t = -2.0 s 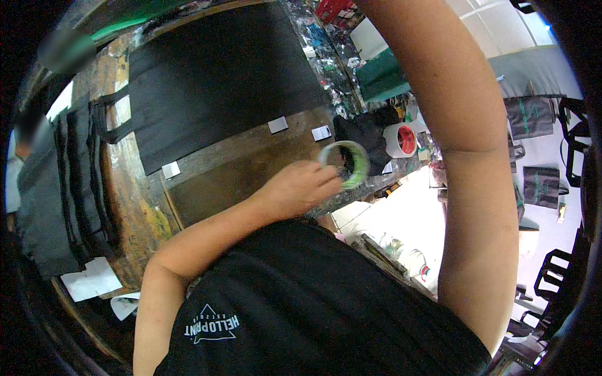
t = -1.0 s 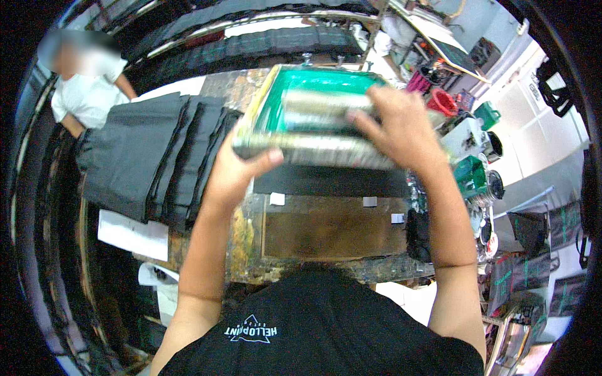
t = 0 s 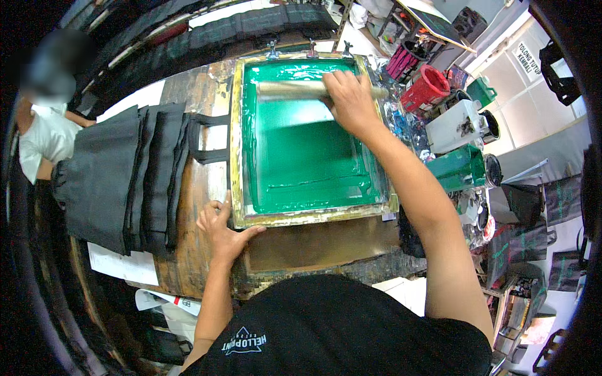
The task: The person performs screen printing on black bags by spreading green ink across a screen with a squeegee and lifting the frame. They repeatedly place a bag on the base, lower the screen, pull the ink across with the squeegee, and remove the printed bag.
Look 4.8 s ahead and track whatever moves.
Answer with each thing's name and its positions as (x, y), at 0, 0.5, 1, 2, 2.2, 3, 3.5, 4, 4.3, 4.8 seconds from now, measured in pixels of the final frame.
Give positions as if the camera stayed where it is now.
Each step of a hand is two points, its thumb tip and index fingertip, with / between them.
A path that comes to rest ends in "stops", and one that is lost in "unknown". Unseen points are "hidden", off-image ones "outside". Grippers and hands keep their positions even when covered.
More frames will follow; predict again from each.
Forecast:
wooden screen printing frame with green mesh: (310, 141) (312, 139) (312, 139) (312, 139) (312, 139) (314, 135) (320, 97) (320, 44) (317, 43) (286, 41)
wooden squeegee: (318, 91) (295, 64) (300, 68) (313, 194) (312, 195) (320, 199) (312, 67) (310, 13) (306, 1) outside
black tote bag: (211, 138) (211, 138) (211, 138) (211, 138) (211, 138) (211, 138) (211, 138) (306, 133) (284, 130) (130, 165)
left hand: (263, 227)/(228, 191) (286, 68)/(269, 51) (286, 70)/(266, 64) (293, 202)/(271, 197) (293, 209)/(276, 190) (252, 230)/(222, 211) (200, 143)/(165, 122) (247, 189)/(223, 165) (192, 142)/(193, 126) (52, 201)/(52, 188)
right hand: (327, 98)/(326, 81) (312, 71)/(304, 55) (331, 73)/(327, 58) (356, 190)/(351, 183) (353, 196)/(347, 185) (352, 210)/(345, 186) (337, 70)/(380, 65) outside outside outside

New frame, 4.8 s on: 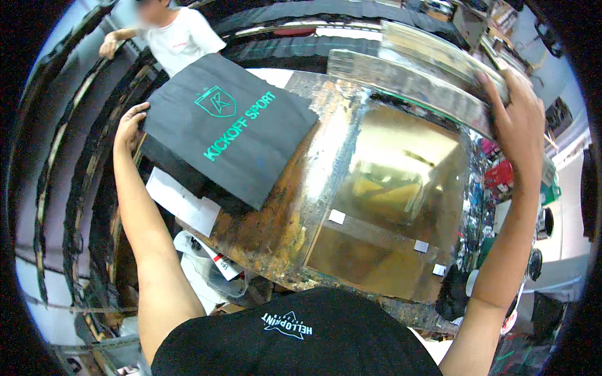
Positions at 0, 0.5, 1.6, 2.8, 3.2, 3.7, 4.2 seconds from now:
wooden screen printing frame with green mesh: (419, 89) (429, 104) (426, 109) (449, 116) (454, 124) (440, 114) (409, 174)
wooden squeegee: (442, 56) (445, 76) (438, 84) (439, 86) (439, 88) (419, 158) (401, 200)
black tote bag: (230, 127) (228, 66) (228, 66) (228, 66) (228, 66) hidden hidden
black tote bag: (203, 122) (203, 122) (194, 123) (380, 169) (400, 180) (400, 179) (323, 141)
left hand: (144, 114)/(150, 104) (197, 168)/(189, 166) (194, 168)/(188, 167) (399, 218)/(403, 185) (418, 231)/(425, 198) (412, 233)/(414, 192) (343, 223)/(326, 181)
right hand: (483, 77)/(502, 73) (487, 99)/(505, 92) (475, 109)/(496, 103) (473, 68)/(492, 95) (477, 73)/(494, 96) (472, 74)/(492, 96) (423, 219)/(435, 197)

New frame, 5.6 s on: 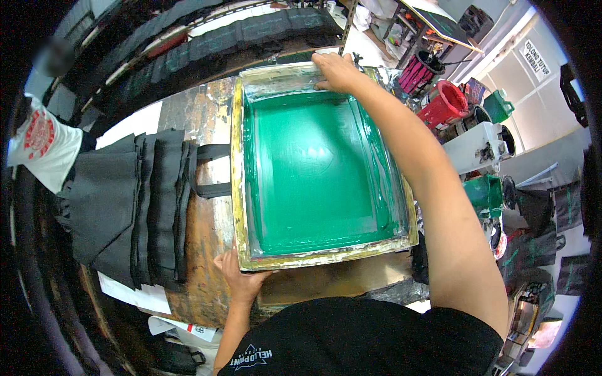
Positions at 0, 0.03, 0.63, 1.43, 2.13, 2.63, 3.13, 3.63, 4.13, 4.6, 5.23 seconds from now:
wooden screen printing frame with green mesh: (318, 169) (318, 169) (323, 175) (323, 175) (323, 175) (322, 177) (328, 133) (325, 78) (287, 79) (307, 86) (306, 88)
wooden squeegee: (296, 80) (297, 79) (299, 80) (311, 153) (320, 237) (329, 244) (305, 133) (316, 33) (295, 25) (301, 38) (302, 43)
black tote bag: (214, 171) (214, 171) (214, 171) (214, 171) (214, 171) (214, 171) (214, 171) (325, 167) (156, 176) hidden hidden
left hand: (278, 271)/(237, 240) (278, 270)/(237, 239) (284, 115)/(261, 81) (300, 161)/(275, 156) (304, 263)/(277, 238) (263, 263)/(236, 246) (223, 208)/(164, 185) (245, 213)/(236, 191) (64, 195)/(65, 180) (77, 246)/(66, 249) (140, 224)/(126, 211)
right hand: (319, 85)/(316, 62) (319, 84)/(316, 61) (328, 77)/(324, 70) (344, 148)/(341, 142) (350, 239)/(351, 226) (345, 256)/(354, 232) (358, 124)/(413, 97) outside/(403, 20) (369, 26)/(408, 13) (385, 36)/(424, 41) (384, 47)/(413, 28)

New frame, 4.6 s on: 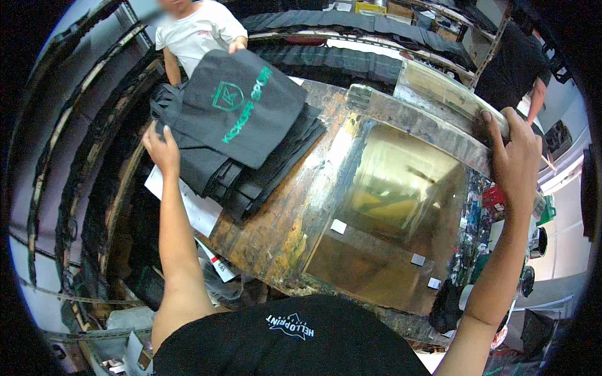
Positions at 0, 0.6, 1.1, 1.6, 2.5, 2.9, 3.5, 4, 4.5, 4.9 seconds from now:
wooden screen printing frame with green mesh: (433, 127) (431, 128) (427, 125) (428, 129) (444, 131) (444, 131) (445, 128) stops
wooden squeegee: (451, 97) (450, 99) (447, 103) (450, 100) (458, 102) (454, 109) (444, 103) (452, 107) stops
black tote bag: (193, 155) (208, 120) (207, 117) (205, 111) (369, 181) (389, 209) (396, 181) (399, 183) (403, 191) (397, 196)
left hand: (167, 128)/(154, 123) (237, 153)/(230, 136) (227, 137)/(224, 136) (219, 127)/(218, 123) (432, 214)/(423, 208) (433, 227)/(428, 218) (398, 202)/(393, 198) (382, 216)/(380, 206) (402, 196)/(389, 194) (406, 214)/(406, 183)
right hand: (489, 114)/(505, 125) (487, 119)/(502, 117) (483, 122)/(500, 122) (482, 121)/(500, 122) (480, 105)/(498, 126) (479, 98)/(495, 121) (479, 97)/(495, 121) (482, 96)/(494, 118) stops

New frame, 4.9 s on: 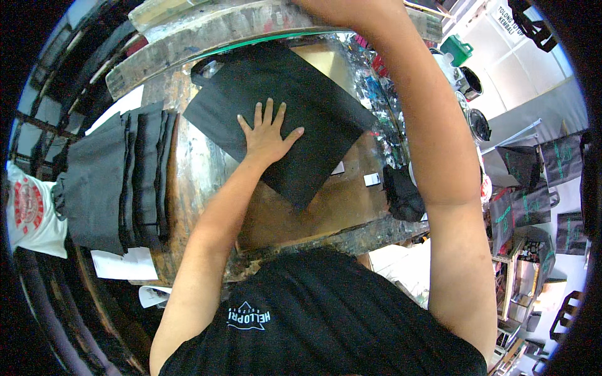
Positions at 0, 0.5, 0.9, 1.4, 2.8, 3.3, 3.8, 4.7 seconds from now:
wooden screen printing frame with green mesh: (263, 28) (264, 25) (258, 21) (266, 22) (263, 39) (267, 108) (277, 118) (284, 116)
wooden squeegee: (221, 7) (221, 5) outside outside hidden (267, 98) (285, 139) (262, 49)
black tote bag: (280, 122) (271, 125) (274, 128) (251, 135) (187, 130) stops
left hand: (299, 132)/(281, 104) (281, 137)/(259, 111) (200, 113)/(185, 110) (168, 156)/(166, 153) (341, 182)/(319, 138) (216, 163)/(194, 142) (251, 206)/(209, 179) (251, 215)/(209, 187)
right hand: outside outside outside outside outside (299, 104)/(315, 73) (329, 148)/(322, 118) (285, 53)/(279, 33)

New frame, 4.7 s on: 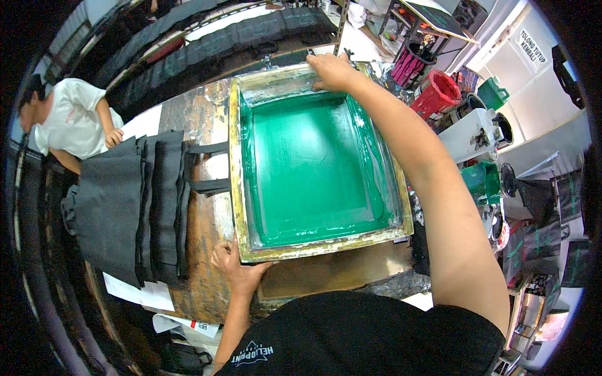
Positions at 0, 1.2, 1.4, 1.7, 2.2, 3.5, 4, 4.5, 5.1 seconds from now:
wooden screen printing frame with green mesh: (317, 164) (317, 171) (317, 171) (317, 171) (318, 169) (327, 85) (315, 75) (275, 85) (278, 65)
wooden squeegee: (293, 80) (304, 134) (310, 172) (321, 225) (322, 234) (278, 53) (288, 27) (266, 35) (285, 19)
black tote bag: (209, 167) (209, 167) (209, 167) (209, 167) (209, 167) (317, 156) (303, 156) (166, 197) (94, 193)
left hand: (276, 262)/(233, 231) (296, 144)/(271, 139) (303, 183)/(277, 178) (313, 234)/(288, 233) (272, 253)/(239, 230) (257, 218)/(224, 195) (217, 184)/(215, 161) (81, 217)/(78, 199) (231, 263)/(223, 265)
right hand: (318, 87)/(312, 63) (334, 131)/(331, 125) (342, 168)/(339, 164) (352, 219)/(351, 216) (343, 247)/(346, 226) (315, 9)/(382, 33) (311, 1)/(378, 21) (331, 27)/(378, 4) (352, 16)/outside

